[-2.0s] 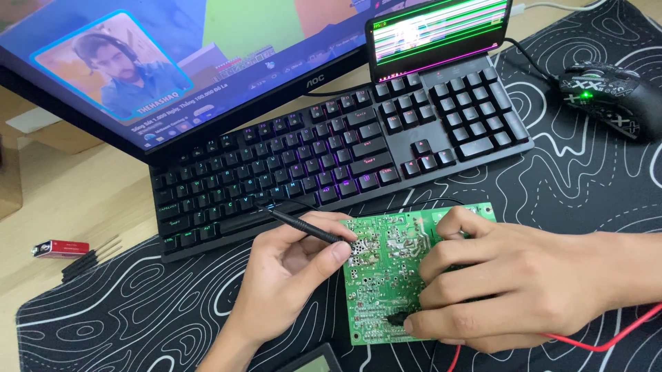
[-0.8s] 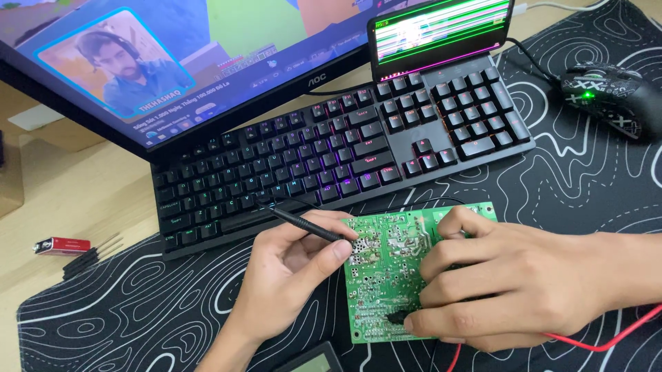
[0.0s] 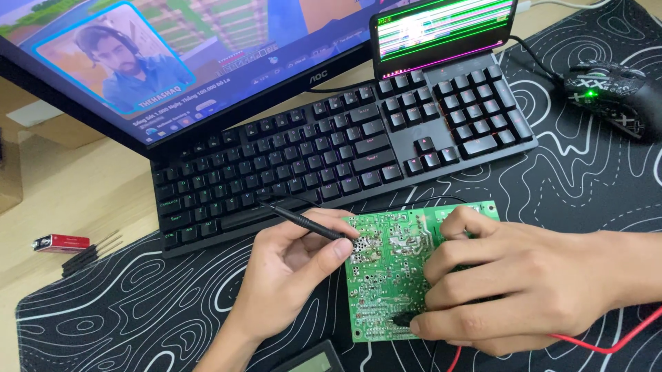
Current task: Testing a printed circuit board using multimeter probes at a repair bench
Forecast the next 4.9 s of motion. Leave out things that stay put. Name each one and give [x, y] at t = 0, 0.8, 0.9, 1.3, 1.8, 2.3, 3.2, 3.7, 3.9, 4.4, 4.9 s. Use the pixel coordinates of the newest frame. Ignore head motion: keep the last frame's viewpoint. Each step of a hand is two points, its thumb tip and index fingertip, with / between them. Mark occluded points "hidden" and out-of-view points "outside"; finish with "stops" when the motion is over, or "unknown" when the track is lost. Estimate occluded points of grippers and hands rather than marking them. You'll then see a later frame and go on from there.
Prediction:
red multimeter probe with black tip and red lead: [404, 319] [408, 324] [408, 324] [406, 324] [406, 324] [427, 318] [440, 310] [440, 309] [441, 309] [519, 298] [517, 298]
right hand: [452, 335]/[411, 330] [460, 342]/[415, 334] [457, 341]/[413, 334] [457, 340]/[416, 336] [456, 338]/[416, 336] [470, 327]/[438, 333] [473, 304]/[449, 323] [474, 304]/[452, 321] [475, 301]/[449, 317] [478, 300]/[455, 311] [474, 305]/[452, 311]

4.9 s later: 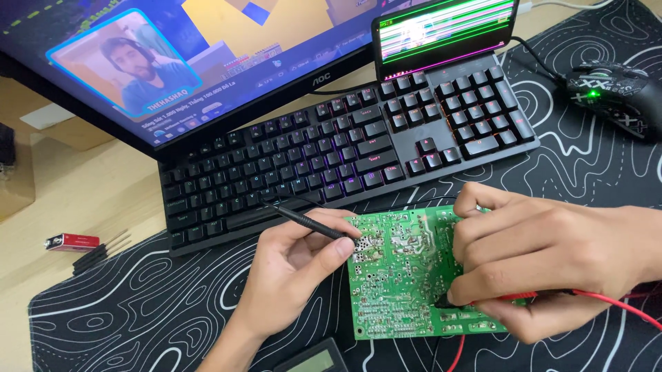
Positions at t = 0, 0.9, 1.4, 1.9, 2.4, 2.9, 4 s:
red multimeter probe with black tip and red lead: [515, 297] [497, 241] [497, 239] [496, 237] [494, 229] [486, 221] [485, 217]
left hand: [348, 246]/[355, 238] [346, 247]/[355, 239] [347, 247]/[354, 239] [347, 247]/[354, 239] [346, 245]/[356, 236] [348, 245]/[354, 218] [341, 240]/[355, 235]
right hand: [473, 304]/[451, 310] [459, 258]/[437, 254] [462, 254]/[436, 252] [459, 252]/[437, 254] [455, 246]/[434, 248] [450, 239]/[430, 244] [450, 236]/[424, 231]

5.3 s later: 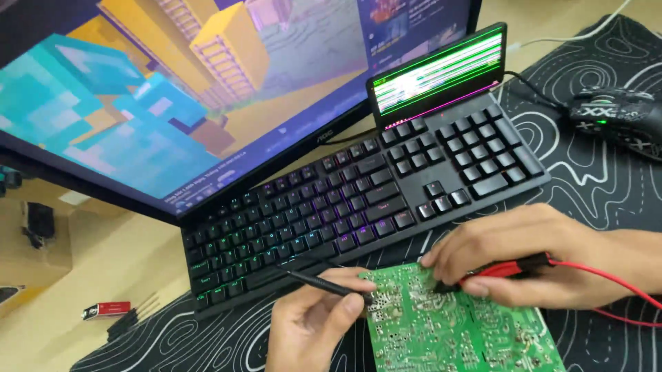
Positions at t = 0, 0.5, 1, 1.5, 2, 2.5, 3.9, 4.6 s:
right hand: [470, 292]/[449, 287] [473, 294]/[447, 286] [476, 294]/[452, 287] [476, 294]/[450, 289] [475, 295]/[451, 288] [476, 297]/[450, 289] [480, 301]/[450, 293] [482, 303]/[451, 294]

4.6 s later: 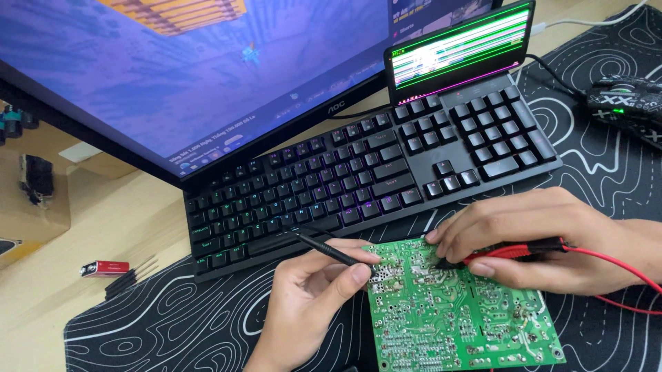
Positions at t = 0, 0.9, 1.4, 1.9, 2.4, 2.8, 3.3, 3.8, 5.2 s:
red multimeter probe with black tip and red lead: [509, 251] [513, 259] [509, 262] [506, 262] [505, 265] [504, 265] [501, 257] [499, 259] [471, 272]
black pen-shaped probe: [332, 252] [329, 255] [330, 253] [333, 255] [333, 254] [333, 251] [336, 247] [336, 244] [341, 239]
left hand: [364, 270]/[375, 264] [365, 276]/[374, 270] [366, 274]/[375, 268] [366, 272]/[375, 266] [369, 274]/[377, 267] [367, 273]/[377, 264] [368, 270]/[377, 259] [368, 269]/[380, 258] [358, 264]/[367, 253]
right hand: [481, 273]/[450, 265] [482, 279]/[455, 268] [478, 285]/[449, 268] [477, 283]/[448, 272] [475, 287]/[449, 273] [474, 286]/[445, 271] [472, 278]/[444, 265] [472, 279]/[443, 266] [442, 295]/[413, 275]

